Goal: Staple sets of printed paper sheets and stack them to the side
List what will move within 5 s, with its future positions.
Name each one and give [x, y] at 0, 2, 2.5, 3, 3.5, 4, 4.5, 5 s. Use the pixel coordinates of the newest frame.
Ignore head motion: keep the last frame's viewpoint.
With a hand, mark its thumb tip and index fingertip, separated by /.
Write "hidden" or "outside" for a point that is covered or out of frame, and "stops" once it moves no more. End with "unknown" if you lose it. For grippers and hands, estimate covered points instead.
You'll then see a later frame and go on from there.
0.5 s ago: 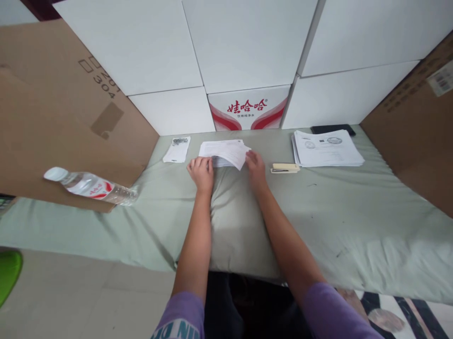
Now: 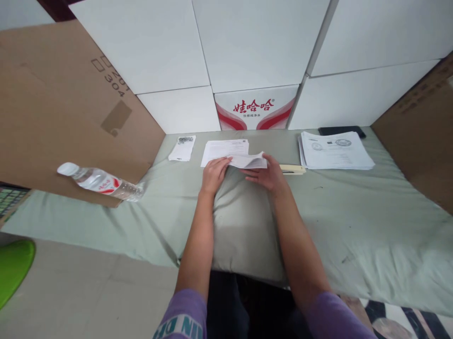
set of printed form sheets: [247, 161] [245, 141] [239, 156] [238, 150] [238, 157] [241, 159] [238, 160] [227, 166]
left hand: [226, 165]/[231, 161] [221, 160]/[223, 162] [231, 166]/[230, 166] [209, 155]/[203, 150] [211, 156]/[212, 158] [212, 156]/[215, 157] [215, 157]/[214, 152] [208, 162]/[207, 162]

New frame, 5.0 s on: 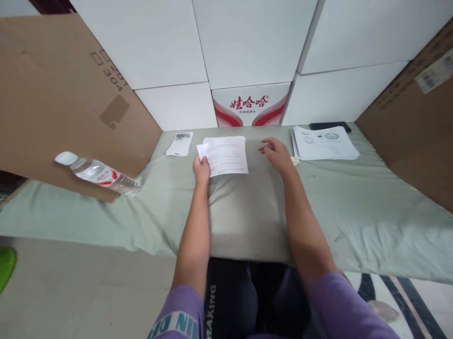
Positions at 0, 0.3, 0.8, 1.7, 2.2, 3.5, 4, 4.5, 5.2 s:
set of printed form sheets: [226, 159] [226, 157] [229, 157] [238, 173] [239, 169] [223, 156] [240, 173] hidden hidden
cream stapler: [294, 161] [284, 161] [276, 162] stops
left hand: [207, 155]/[206, 155] [208, 159]/[204, 150] [209, 158]/[208, 149] [218, 163]/[218, 160] [220, 159]/[220, 156] [222, 163]/[221, 162] [222, 166]/[225, 161] unknown
right hand: [264, 152]/[259, 145] [281, 163]/[277, 157] [272, 164]/[270, 159] stops

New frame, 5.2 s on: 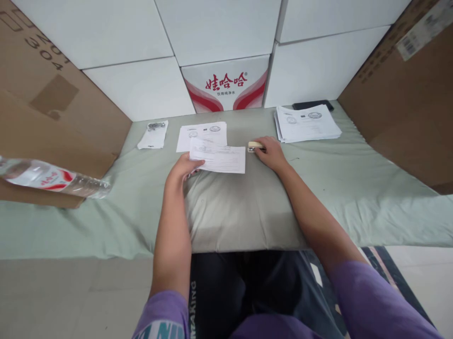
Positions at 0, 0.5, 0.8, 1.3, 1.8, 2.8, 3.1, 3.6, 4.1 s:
set of printed form sheets: hidden [223, 159] [225, 159] [227, 162] [227, 162] [227, 163] [225, 163] [209, 116] [219, 154]
right hand: [256, 149]/[252, 144] [256, 149]/[252, 144] [256, 149]/[252, 143] [256, 149]/[253, 143] [257, 149]/[255, 143] [257, 148]/[255, 144] [257, 148]/[255, 144] [234, 156]/[232, 153] [242, 161]/[247, 164]

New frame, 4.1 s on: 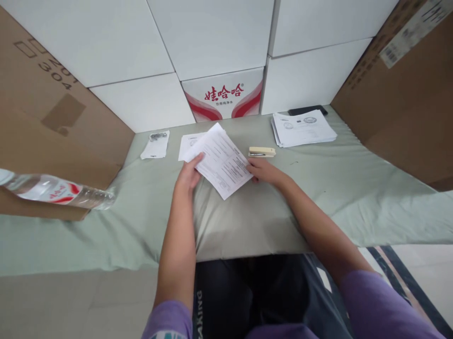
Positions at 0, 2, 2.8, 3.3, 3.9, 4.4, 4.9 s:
set of printed form sheets: [220, 161] [227, 170] [233, 172] stops
cream stapler: [262, 152] [261, 151] [255, 147] [254, 147] [253, 148] [252, 146] [272, 151]
left hand: [201, 148]/[202, 145] [207, 158]/[208, 160] [209, 163]/[213, 164] stops
right hand: [243, 166]/[247, 170] [273, 139]/[269, 137] [259, 140]/[257, 143] [259, 141]/[257, 144] [259, 143]/[257, 144] [252, 144]/[251, 144] [252, 143]/[253, 140]

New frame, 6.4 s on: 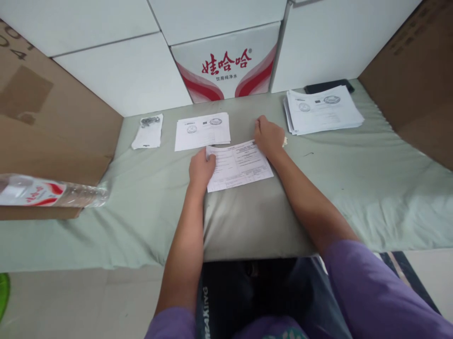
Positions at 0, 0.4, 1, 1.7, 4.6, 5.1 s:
set of printed form sheets: [238, 166] [227, 162] [221, 149] [204, 128] [328, 110] [332, 107]
cream stapler: [284, 141] [270, 139] stops
left hand: [211, 156]/[214, 155] [202, 150]/[204, 152] [191, 143]/[192, 142] [177, 143]/[175, 136] [205, 146]/[206, 146] [214, 152]/[211, 137]
right hand: [256, 118]/[258, 124] [260, 108]/[253, 116] [244, 112]/[243, 120] [216, 135]/[218, 139] [320, 124]/[339, 110] [230, 146]/[227, 135]

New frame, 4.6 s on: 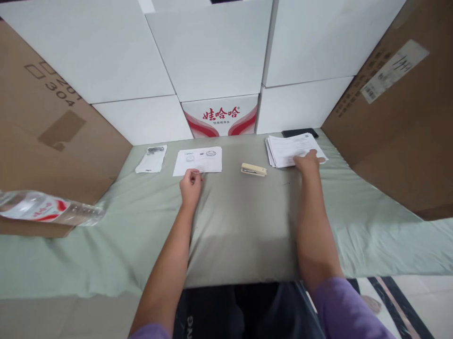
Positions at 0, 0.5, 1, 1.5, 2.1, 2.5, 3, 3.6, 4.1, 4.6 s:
set of sheets with round stamps: [199, 161] [199, 161] [199, 161] [200, 160] [200, 156] [197, 150] [177, 147] [205, 176] [203, 165] [205, 169]
left hand: [199, 173]/[200, 172] [207, 178]/[205, 165] [207, 175]/[201, 164] [210, 166]/[213, 162] [194, 157]/[194, 168] [181, 153]/[187, 159] [127, 150]/[128, 142] [222, 173]/[222, 173] [182, 153]/[181, 158] [177, 155]/[177, 165]
right hand: [293, 159]/[307, 150] [221, 173]/[219, 164] [222, 175]/[218, 165] [223, 171]/[222, 164] [222, 171]/[222, 162] [219, 169]/[217, 162] [227, 162]/[227, 160] [219, 171]/[216, 168] [225, 165]/[220, 160] [223, 163]/[220, 161]

